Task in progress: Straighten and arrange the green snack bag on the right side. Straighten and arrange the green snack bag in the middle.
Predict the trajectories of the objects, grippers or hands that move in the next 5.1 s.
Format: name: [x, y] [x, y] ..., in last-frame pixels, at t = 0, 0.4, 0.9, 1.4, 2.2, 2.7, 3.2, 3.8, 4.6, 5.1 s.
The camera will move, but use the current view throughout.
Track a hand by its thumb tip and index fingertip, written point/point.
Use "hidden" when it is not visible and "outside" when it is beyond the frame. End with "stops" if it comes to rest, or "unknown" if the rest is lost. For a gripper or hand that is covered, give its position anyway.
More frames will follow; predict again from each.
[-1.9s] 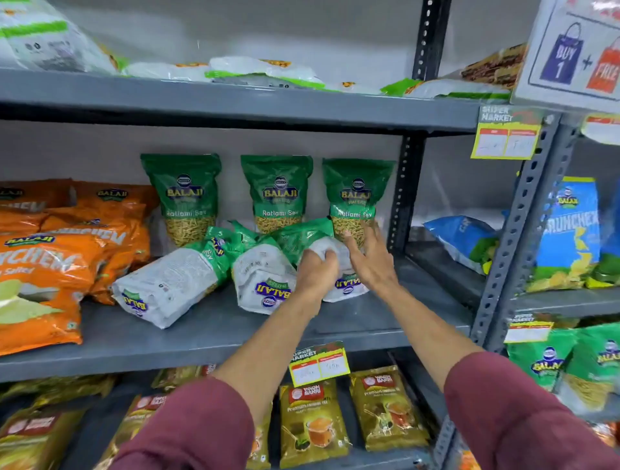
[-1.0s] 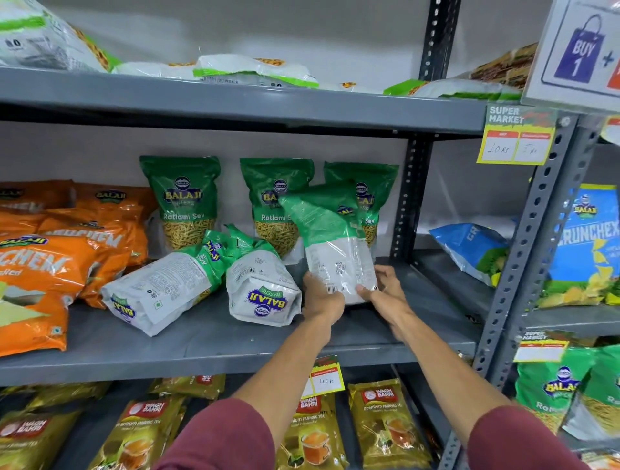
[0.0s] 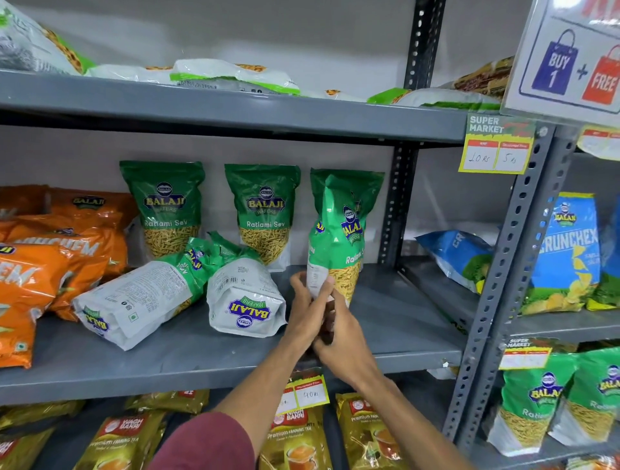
green Balaji Ratlami Sev bag: [335, 244] [347, 243] [355, 246] [368, 253] stops
green Balaji Ratlami Sev bag: [242, 289] [242, 289] [242, 289] [242, 289] [244, 289] [249, 274] [263, 252] [255, 246] [257, 249] [263, 253]
left hand: [332, 280]/[317, 277] [307, 280]/[303, 277] [313, 287]/[315, 283] [329, 303]/[325, 291] [229, 272]/[219, 287] [227, 291]/[222, 282] [233, 297]/[231, 269] [254, 277]/[235, 272] [220, 263]/[225, 266] [223, 269]/[226, 272]
right hand: [319, 332]/[318, 291] [354, 287]/[383, 268] [362, 286]/[368, 276] [378, 293]/[388, 284] [260, 271]/[267, 291] [262, 288]/[276, 271] [263, 307]/[292, 270] [239, 328]/[261, 294] [263, 293]/[275, 285] [273, 295]/[286, 280]

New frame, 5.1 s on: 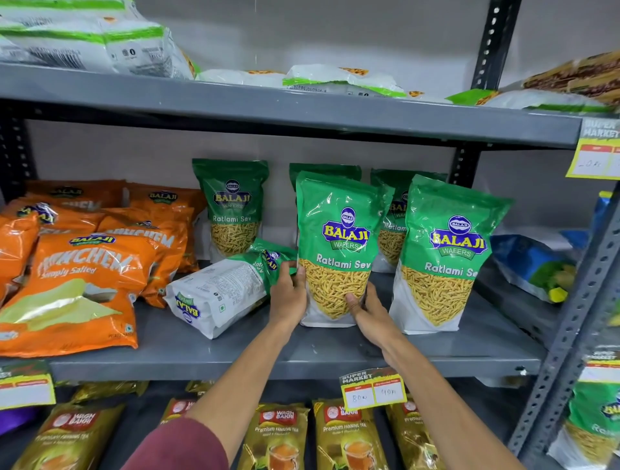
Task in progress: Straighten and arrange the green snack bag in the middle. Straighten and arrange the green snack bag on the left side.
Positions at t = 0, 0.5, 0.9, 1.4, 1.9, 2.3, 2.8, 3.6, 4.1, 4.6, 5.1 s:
green Balaji Ratlami Sev bag: [226, 290] [226, 290] [232, 287] [237, 248] [229, 241] [213, 238] [223, 241] [215, 248] [209, 248] stops
left hand: [301, 265]/[301, 268] [282, 256]/[277, 246] [212, 264]/[205, 270] [204, 269]/[201, 252] [204, 268]/[184, 251] [202, 256]/[188, 252] [185, 248]/[202, 258] [166, 259]/[184, 261] [295, 276]/[288, 268] [315, 290]/[302, 273] [406, 293]/[389, 276]
right hand: [348, 293]/[356, 278] [340, 298]/[360, 271] [245, 278]/[260, 292] [222, 288]/[255, 252] [227, 292]/[254, 256] [182, 315]/[180, 285] [235, 269]/[247, 258] [230, 280]/[241, 269] [346, 270]/[381, 261] [349, 292]/[356, 288] [458, 282]/[480, 275]

